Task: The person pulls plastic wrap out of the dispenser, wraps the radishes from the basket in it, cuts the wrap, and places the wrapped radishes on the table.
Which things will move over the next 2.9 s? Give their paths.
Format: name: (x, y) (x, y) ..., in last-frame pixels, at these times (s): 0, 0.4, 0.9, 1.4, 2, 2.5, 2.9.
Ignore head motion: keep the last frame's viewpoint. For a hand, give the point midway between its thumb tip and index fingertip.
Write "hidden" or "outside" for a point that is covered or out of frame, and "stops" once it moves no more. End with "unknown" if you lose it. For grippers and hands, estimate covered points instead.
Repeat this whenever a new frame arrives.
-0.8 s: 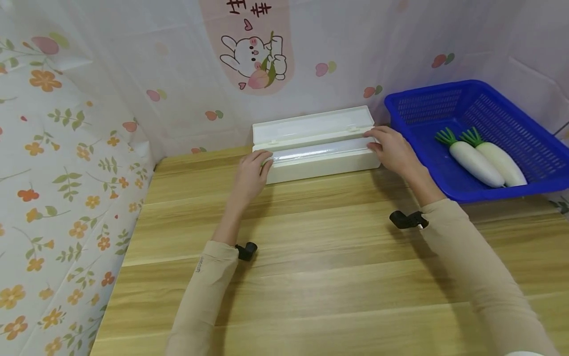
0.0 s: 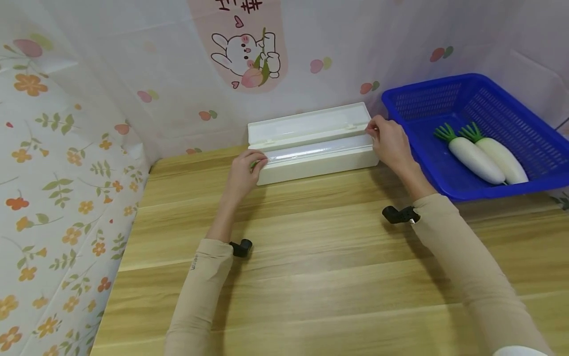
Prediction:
clear plastic wrap sheet: (317, 149) (317, 149) (316, 146) (314, 141) (311, 125) (312, 103) (311, 90)
left hand: (270, 160) (269, 162) (267, 154) (264, 144) (249, 114) (232, 69) (219, 39)
right hand: (374, 128) (375, 125) (371, 122) (369, 121) (375, 86) (386, 40) (398, 2)

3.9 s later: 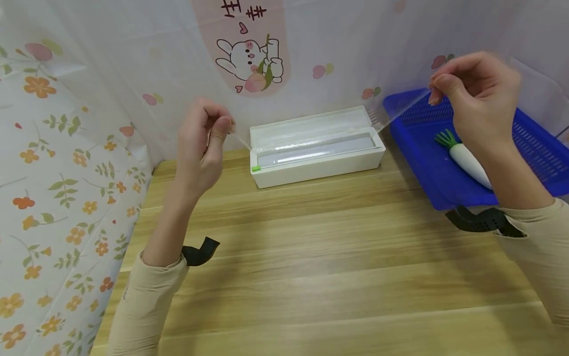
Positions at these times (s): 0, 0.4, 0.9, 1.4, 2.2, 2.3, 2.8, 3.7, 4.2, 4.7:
white radish with green leaves: (468, 162) (468, 162) (468, 162) (468, 162) (468, 162) (468, 162) (468, 162) (468, 162) (471, 166) (468, 147)
clear plastic wrap sheet: (323, 131) (331, 158) (334, 192) (330, 209) stops
left hand: (231, 118) (246, 184) (277, 242) (284, 270) (286, 261) (286, 260) (285, 256) stops
right hand: (442, 71) (447, 134) (436, 203) (403, 242) (395, 240) (395, 240) (392, 224) (467, 134) (477, 160) (473, 151)

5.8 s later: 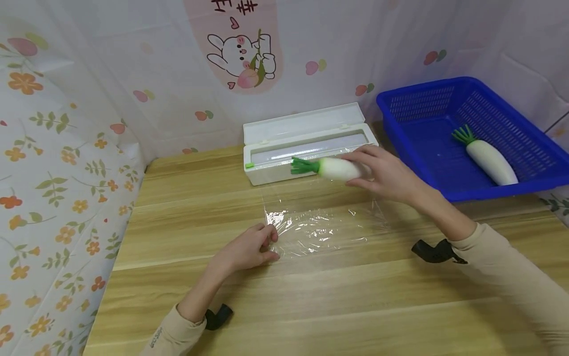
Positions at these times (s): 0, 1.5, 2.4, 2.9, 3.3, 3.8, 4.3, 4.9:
white radish with green leaves: (338, 169) (319, 195) (321, 192) stops
clear plastic wrap sheet: (322, 211) (320, 211) (320, 207) (321, 198) (318, 191) (318, 185) stops
left hand: (279, 251) (279, 258) (275, 253) (268, 234) (261, 205) (265, 188) (264, 182) (264, 182)
right hand: (349, 171) (346, 200) (388, 234) (391, 205) (384, 183) (380, 166) (375, 165) (375, 165)

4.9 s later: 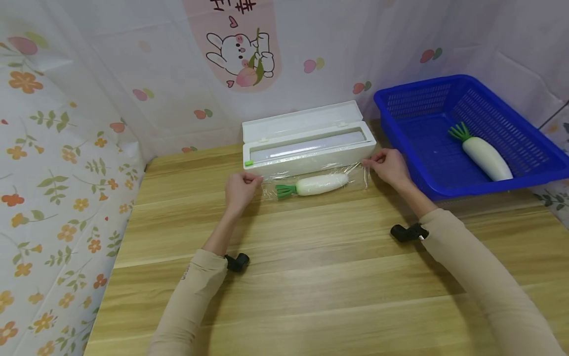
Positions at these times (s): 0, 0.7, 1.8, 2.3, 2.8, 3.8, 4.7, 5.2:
green sliding cutter: (249, 163) (249, 163) (249, 163) (248, 162) hidden hidden (368, 140) (369, 139)
left hand: (263, 180) (253, 177) (263, 160) (258, 164) (260, 163) (263, 160) (265, 160) (263, 165)
right hand: (372, 162) (375, 153) (272, 155) (250, 164) (254, 163) (333, 147) (373, 140) (361, 142)

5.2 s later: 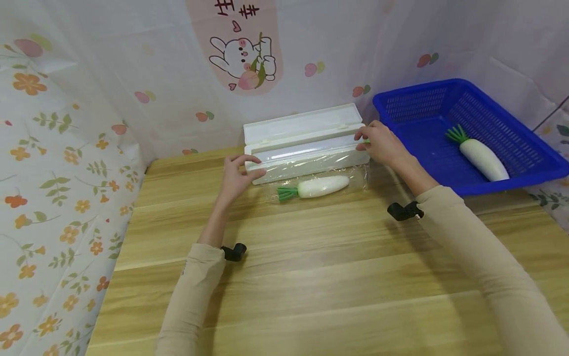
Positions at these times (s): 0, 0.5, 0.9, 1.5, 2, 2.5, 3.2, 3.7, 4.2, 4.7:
white radish with green leaves: (320, 187) (320, 187) (322, 186) (320, 184) (320, 185) (321, 183) (322, 184) (320, 174) (321, 158) (322, 148)
clear plastic wrap sheet: (316, 179) (318, 181) (318, 183) (318, 184) (317, 185) (318, 184) (318, 185) (317, 175) (318, 159) (319, 149)
left hand: (265, 166) (265, 175) (266, 179) (268, 194) (274, 205) (276, 196) (275, 194) (271, 185) (275, 182) (268, 170)
right hand: (361, 143) (364, 145) (365, 146) (366, 161) (364, 182) (359, 177) (359, 178) (361, 163) (371, 149) (376, 142)

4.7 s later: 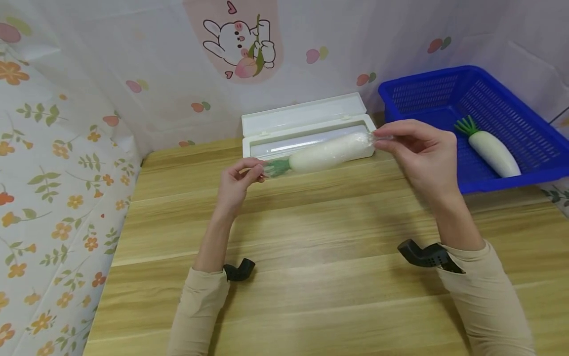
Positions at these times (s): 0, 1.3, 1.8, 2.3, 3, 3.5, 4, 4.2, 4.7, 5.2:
white radish with green leaves: (324, 154) (315, 159) (311, 169) (296, 163) (268, 169) (229, 177) (200, 180) (187, 182) (164, 181) (163, 183)
clear plastic wrap sheet: (320, 155) (310, 159) (306, 167) (292, 160) (264, 166) (227, 174) (200, 178) (187, 180) (165, 179) (164, 181)
left hand: (266, 165) (253, 153) (243, 143) (303, 168) (276, 168) (238, 176) (207, 184) (193, 187) (166, 190) (160, 181)
right hand: (382, 138) (352, 151) (334, 183) (317, 183) (330, 167) (362, 140) (368, 133) stops

